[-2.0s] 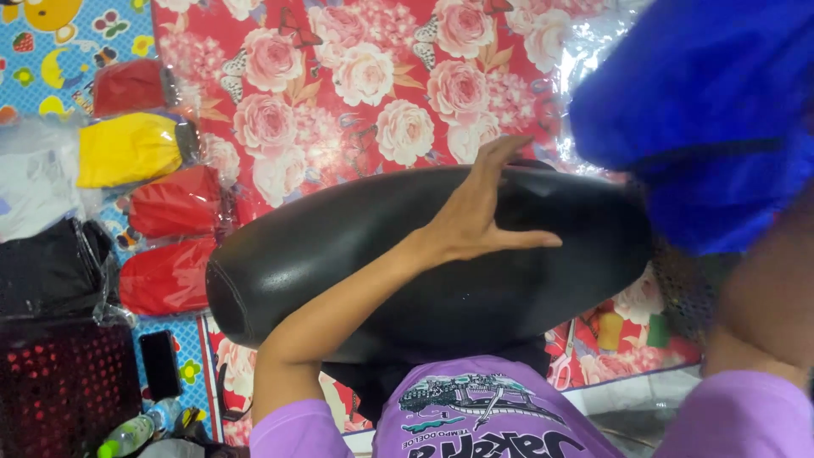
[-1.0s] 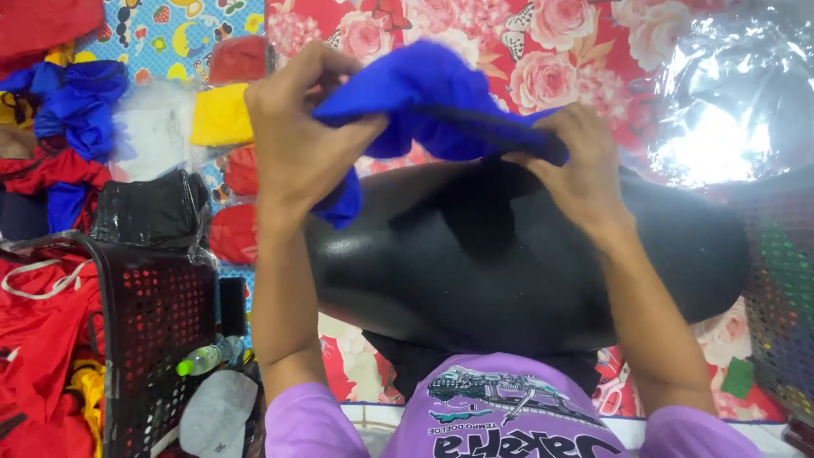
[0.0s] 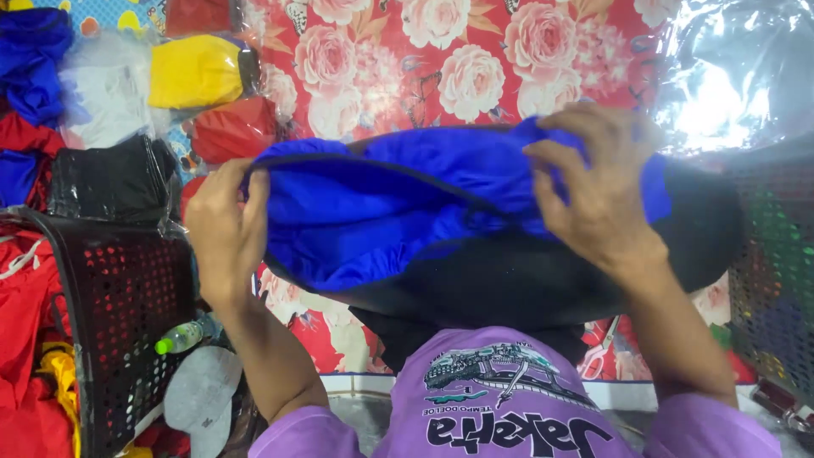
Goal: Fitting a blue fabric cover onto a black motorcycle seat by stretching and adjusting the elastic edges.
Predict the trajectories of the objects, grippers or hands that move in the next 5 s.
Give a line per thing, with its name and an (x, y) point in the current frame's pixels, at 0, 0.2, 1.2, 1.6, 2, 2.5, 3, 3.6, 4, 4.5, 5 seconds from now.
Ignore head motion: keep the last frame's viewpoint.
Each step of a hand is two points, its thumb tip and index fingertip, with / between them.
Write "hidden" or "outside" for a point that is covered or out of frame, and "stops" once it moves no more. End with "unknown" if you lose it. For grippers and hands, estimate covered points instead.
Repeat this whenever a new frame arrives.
blue fabric seat cover: (445, 197) (463, 179) (479, 164) (479, 160) (485, 171) (449, 163) (427, 168) (426, 169) (454, 189) (463, 193) (473, 196)
left hand: (259, 175)/(262, 173) (278, 189)/(269, 158) (434, 183)/(442, 169) (434, 176)/(439, 165) (437, 183)/(445, 168) (437, 181)/(435, 177) (425, 155)/(424, 138) (436, 175)/(431, 158) (462, 211)/(457, 202) (486, 212)/(472, 206) (458, 185)/(437, 219)
right hand: (552, 163)/(546, 156) (516, 260)/(509, 239) unknown

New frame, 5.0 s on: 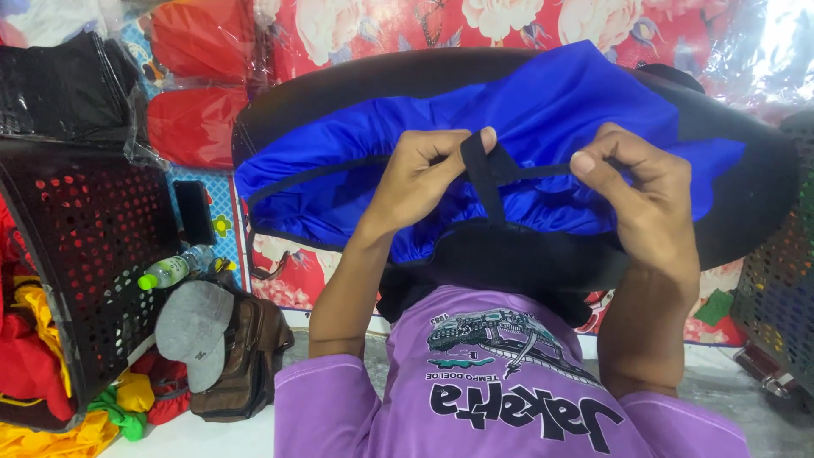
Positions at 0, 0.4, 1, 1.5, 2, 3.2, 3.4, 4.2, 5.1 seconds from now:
blue fabric seat cover: (502, 153) (498, 140) (508, 140) (516, 142) (512, 143) (507, 135) (513, 139) (537, 132) (529, 137)
left hand: (488, 140)/(455, 181) (497, 159)/(503, 142) (536, 195)/(521, 174) (506, 153)/(503, 164) (502, 159)/(496, 160) (499, 159)/(515, 154) (462, 154)/(499, 165) (560, 171)/(564, 163) (521, 172)/(535, 177)
right hand: (577, 155)/(580, 177) (585, 160)/(589, 152) (605, 198)/(613, 199) (668, 167)/(659, 174) (694, 169)/(688, 172) (630, 170)/(635, 177) (667, 175)/(660, 195) (647, 183)/(658, 184) (667, 180)/(661, 205)

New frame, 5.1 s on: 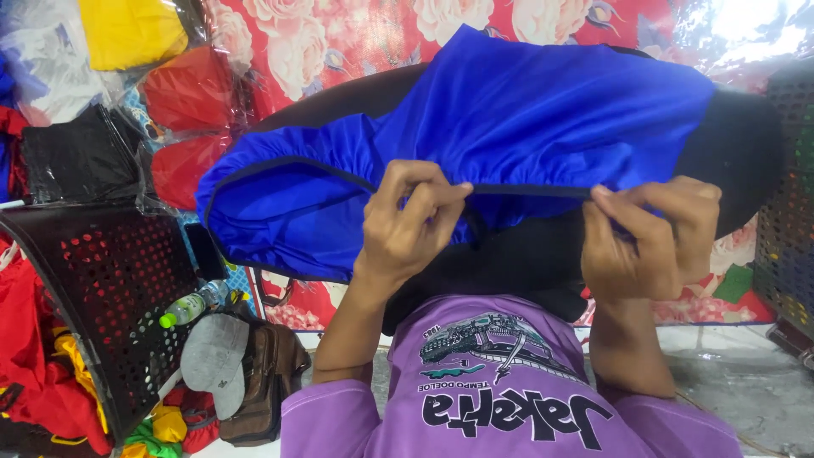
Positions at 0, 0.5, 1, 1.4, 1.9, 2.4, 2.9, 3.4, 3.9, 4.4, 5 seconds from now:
left hand: (458, 181)/(466, 185) (491, 177)/(494, 165) (455, 161)/(455, 178) (472, 176)/(473, 170) (473, 199)/(470, 201) (480, 176)/(486, 176) (451, 180)/(444, 195) (460, 183)/(452, 194) (448, 196)/(455, 207) (502, 211)/(513, 210) (454, 193)/(455, 181)
right hand: (603, 168)/(597, 193) (588, 183)/(592, 185) (614, 165)/(608, 197) (593, 178)/(595, 170) (622, 194)/(603, 225) (657, 185)/(636, 199) (595, 198)/(597, 206) (600, 192)/(602, 195) (657, 204)/(630, 228) (611, 190)/(599, 210) (593, 188)/(600, 182)

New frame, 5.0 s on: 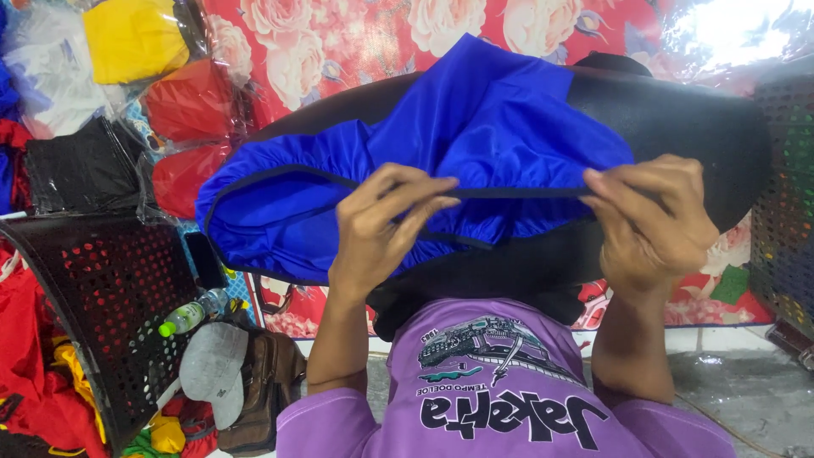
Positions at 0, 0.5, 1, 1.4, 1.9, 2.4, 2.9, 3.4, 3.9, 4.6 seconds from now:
left hand: (446, 196)/(446, 185) (441, 183)/(434, 207) (435, 196)/(456, 201) (485, 229)/(508, 221) (445, 216)/(439, 227) (427, 191)/(424, 199) (441, 201)/(437, 192) (427, 185)/(424, 206) (428, 195)/(436, 192) (437, 191)/(434, 204)
right hand: (580, 189)/(587, 183) (595, 190)/(591, 200) (615, 189)/(612, 211) (571, 215)/(575, 231) (669, 211)/(646, 236) (604, 176)/(602, 189) (550, 185)/(559, 177) (575, 182)/(571, 197) (559, 189)/(564, 200) (594, 184)/(589, 204)

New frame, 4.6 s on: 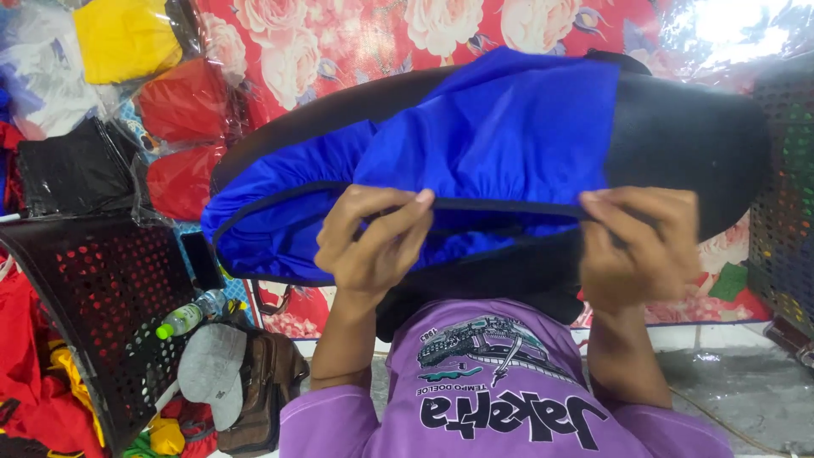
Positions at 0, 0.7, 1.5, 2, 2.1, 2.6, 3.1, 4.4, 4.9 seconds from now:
blue fabric seat cover: (445, 165) (523, 178) (524, 185) (522, 178) (522, 177) (533, 167) (534, 165) (509, 173) (508, 165)
left hand: (433, 193)/(430, 207) (398, 190)/(404, 201) (429, 204)/(426, 213) (427, 185)/(425, 199) (434, 196)/(437, 191) (466, 221)/(463, 185) (453, 184)/(459, 188) (430, 201)/(427, 213) (433, 196)/(430, 197)
right hand: (592, 184)/(587, 205) (610, 183)/(603, 200) (559, 221)/(559, 220) (571, 184)/(576, 197) (557, 191)/(559, 188) (626, 192)/(600, 220) (610, 184)/(601, 218) (575, 206)/(577, 217) (574, 183)/(575, 191)

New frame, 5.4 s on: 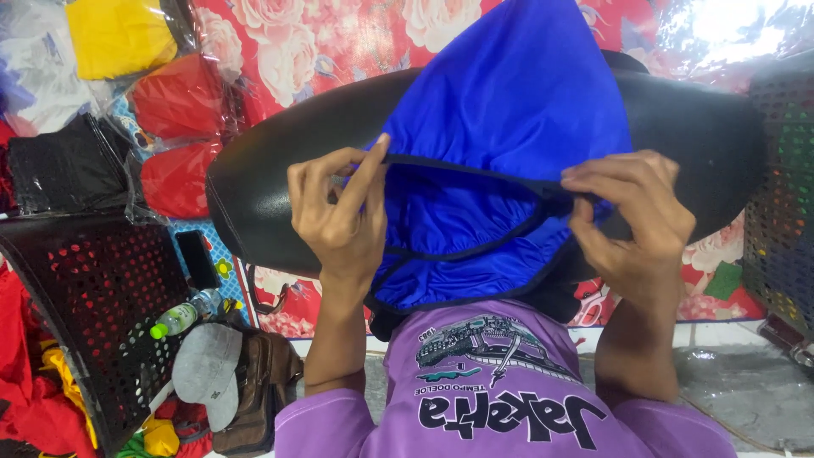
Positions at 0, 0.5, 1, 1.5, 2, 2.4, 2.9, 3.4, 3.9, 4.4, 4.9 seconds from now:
blue fabric seat cover: (502, 153) (492, 139) (495, 149) (487, 160) (487, 158) (484, 156) (473, 156) (469, 158) (494, 164) (511, 139) (519, 137)
left hand: (377, 149)/(389, 141) (504, 164)/(534, 147) (522, 199)/(529, 175) (488, 195)/(489, 203) (477, 211)/(492, 206) (490, 188)/(484, 198) (455, 172)/(448, 186) (455, 163)/(448, 179) (437, 179)/(424, 192) (467, 201)/(450, 215) (457, 204)/(452, 208)
right hand: (573, 187)/(568, 184) (562, 191)/(570, 193) (572, 183)/(581, 179) (592, 187)/(604, 181) (596, 216)/(618, 201) (572, 189)/(584, 201) (556, 220)/(568, 209) (553, 218)/(578, 228) (654, 220)/(670, 225) (580, 212)/(596, 212) (632, 184)/(610, 214)

